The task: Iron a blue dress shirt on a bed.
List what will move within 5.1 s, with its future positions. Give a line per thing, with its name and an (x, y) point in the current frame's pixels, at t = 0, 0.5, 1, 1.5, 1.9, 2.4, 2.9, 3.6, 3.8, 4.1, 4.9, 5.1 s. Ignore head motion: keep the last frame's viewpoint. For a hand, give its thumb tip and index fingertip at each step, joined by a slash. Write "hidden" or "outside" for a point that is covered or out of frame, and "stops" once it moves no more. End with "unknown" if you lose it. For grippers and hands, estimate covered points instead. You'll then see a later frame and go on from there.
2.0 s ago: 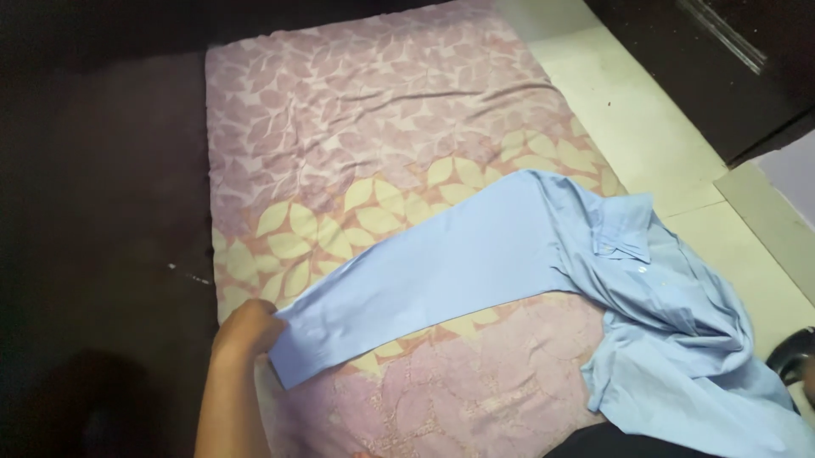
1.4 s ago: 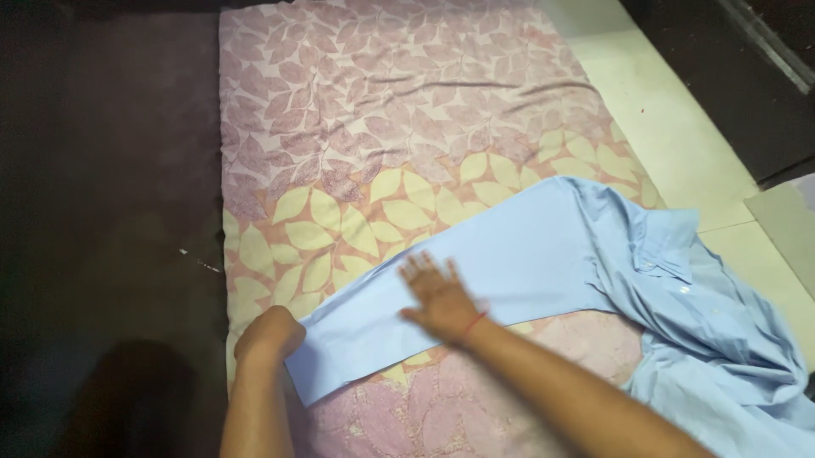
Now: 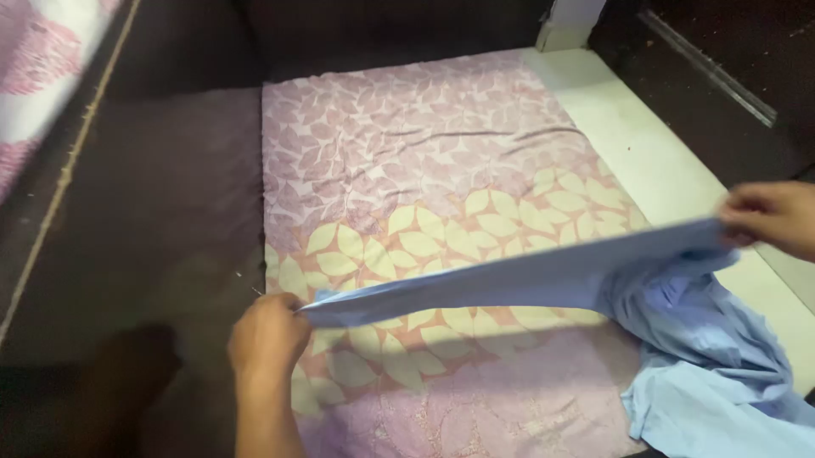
light blue dress shirt: (643, 286) (648, 236) (550, 118) (562, 221) (556, 244) (571, 228) (562, 226) (584, 237) (583, 243) (574, 254) (560, 222) (560, 222)
left hand: (297, 312)/(298, 306) (342, 263)/(344, 256) (289, 248)/(292, 233) (307, 357)/(304, 349) (320, 426)/(325, 417) (473, 352)/(454, 319) (480, 365)/(444, 321) (415, 366)/(408, 343) (388, 383)/(379, 366) (437, 387)/(427, 360) (456, 374)/(458, 358) (501, 413)/(500, 376)
right hand: (726, 213)/(726, 215) (688, 119)/(688, 118) (612, 30)/(609, 39) (621, 277)/(618, 271) (632, 305)/(629, 307) (479, 345)/(470, 307) (503, 274)/(504, 237) (574, 331)/(581, 296) (564, 354)/(571, 316) (530, 376)/(524, 346) (458, 261)/(447, 263) (451, 312)/(442, 299)

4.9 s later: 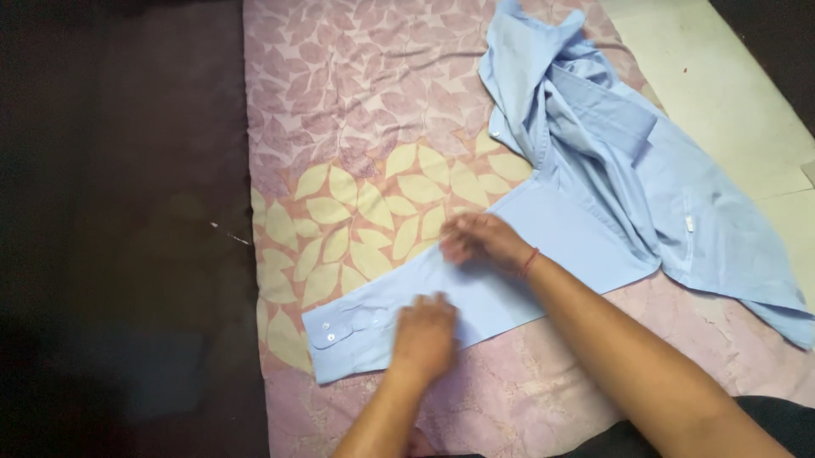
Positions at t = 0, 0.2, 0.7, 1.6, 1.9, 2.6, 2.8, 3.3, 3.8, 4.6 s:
left hand: (447, 342)/(452, 326) (488, 383)/(492, 347) (488, 397)/(494, 346) (491, 387)/(492, 350) (496, 390)/(506, 348) (490, 405)/(501, 353) (494, 393)/(504, 351) (451, 318)/(425, 272) (458, 327)/(428, 270) (460, 338)/(425, 272)
right hand: (461, 228)/(450, 229) (449, 279)/(443, 264) (456, 298)/(457, 253) (495, 181)/(496, 160) (510, 234)/(512, 193) (464, 346)/(437, 318) (509, 251)/(505, 218) (496, 294)/(486, 278) (464, 297)/(450, 283) (470, 292)/(452, 279)

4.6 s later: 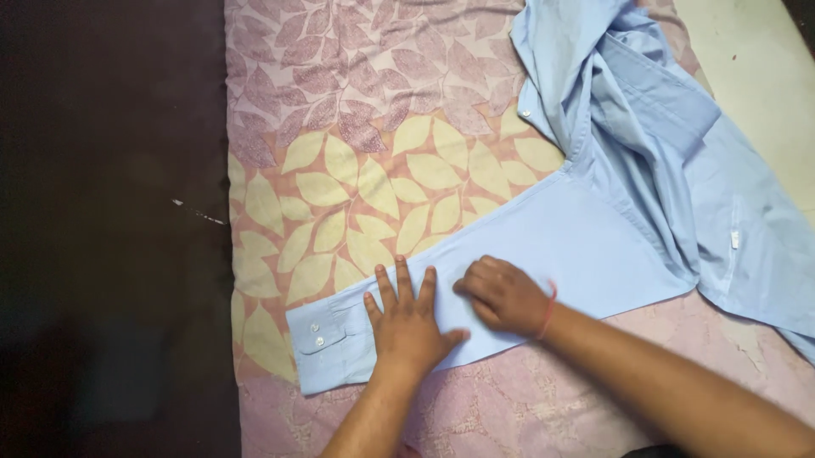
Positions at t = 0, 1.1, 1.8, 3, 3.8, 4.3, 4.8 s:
left hand: (463, 345)/(428, 267) (460, 344)/(429, 261) (470, 346)/(410, 264) (372, 386)/(375, 331) unknown
right hand: (478, 294)/(460, 279) (505, 233)/(505, 199) (490, 234)/(477, 211) (619, 314)/(634, 274) outside outside outside

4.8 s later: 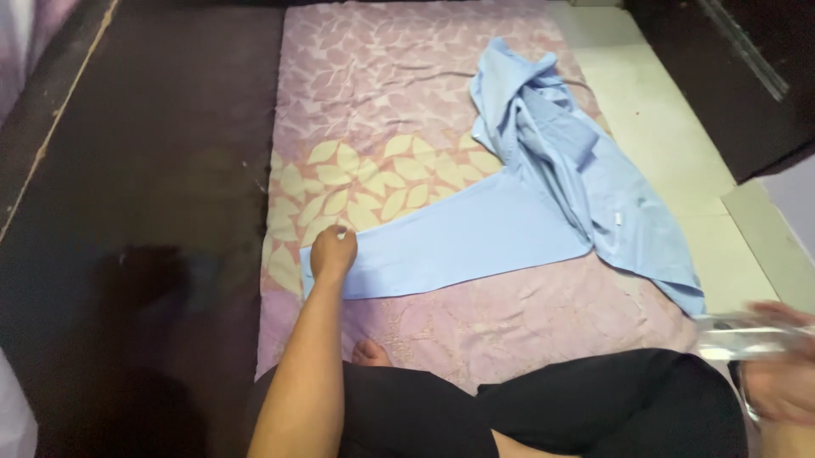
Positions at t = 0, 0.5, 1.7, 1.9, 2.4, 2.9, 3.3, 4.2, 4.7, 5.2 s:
clear spray bottle: (745, 337) (435, 317) (418, 265) (443, 258) (496, 240) (536, 255) (562, 285) (471, 312) (425, 315) (371, 311)
left hand: (350, 231)/(343, 229) (319, 198)/(320, 200) (320, 200)/(319, 199) (327, 204)/(326, 204) (330, 208)/(329, 209) (332, 211)/(330, 212) (332, 209)/(331, 211) (331, 208)/(329, 209) (327, 206)/(324, 205) (320, 202)/(319, 202)
right hand: (775, 324)/(747, 311) (423, 281)/(420, 276) (411, 239)/(405, 240) (440, 230)/(433, 227) (498, 209)/(492, 209) (541, 223)/(534, 220) (568, 251)/(558, 250) (467, 277)/(458, 279) (414, 284)/(407, 286) (356, 287)/(346, 285)

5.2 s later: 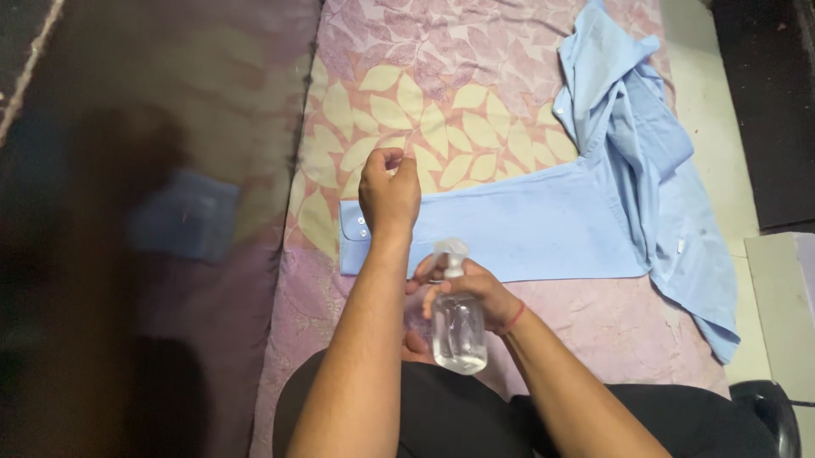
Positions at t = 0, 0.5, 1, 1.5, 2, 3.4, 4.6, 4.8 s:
light blue dress shirt: (609, 182) (609, 182) (609, 182) (609, 182) (609, 182) (623, 198) (618, 180) (613, 161)
black corded iron: (768, 411) (768, 411) (768, 411) (768, 411) (768, 411) hidden (631, 238) (621, 214)
clear spray bottle: (457, 321) (552, 278) (686, 359) (763, 429) outside hidden hidden hidden
left hand: (406, 157)/(398, 154) (413, 161)/(403, 157) (422, 176)/(409, 168) (499, 260)/(494, 228) (531, 270)/(528, 225) (360, 239)/(336, 250) (345, 260)/(338, 281) (347, 260)/(340, 281)
right hand: (444, 287)/(423, 276) (557, 240)/(542, 236) (697, 321)/(675, 312) (807, 402)/(785, 367) outside unknown

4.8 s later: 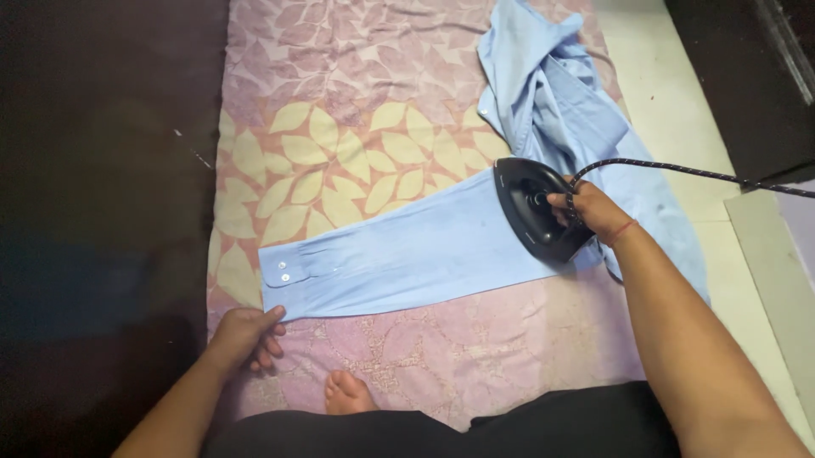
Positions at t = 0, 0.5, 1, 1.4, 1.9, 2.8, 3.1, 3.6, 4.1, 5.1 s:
light blue dress shirt: (535, 155) (540, 153) (544, 179) (534, 166) (524, 154) (522, 172) (520, 162) (531, 179) (525, 172) (532, 179)
black corded iron: (540, 211) (541, 208) (595, 283) (552, 232) (526, 211) (504, 218) (494, 208) (547, 294) (472, 216) (482, 254)
right hand: (548, 198)/(547, 194) (546, 197)/(549, 197) (606, 277)/(615, 288) (561, 222)/(568, 228) (534, 201)/(542, 207) (512, 208)/(514, 210) (502, 199)/(505, 199) (557, 289)/(553, 285) (481, 206)/(482, 207) (488, 249)/(487, 247)

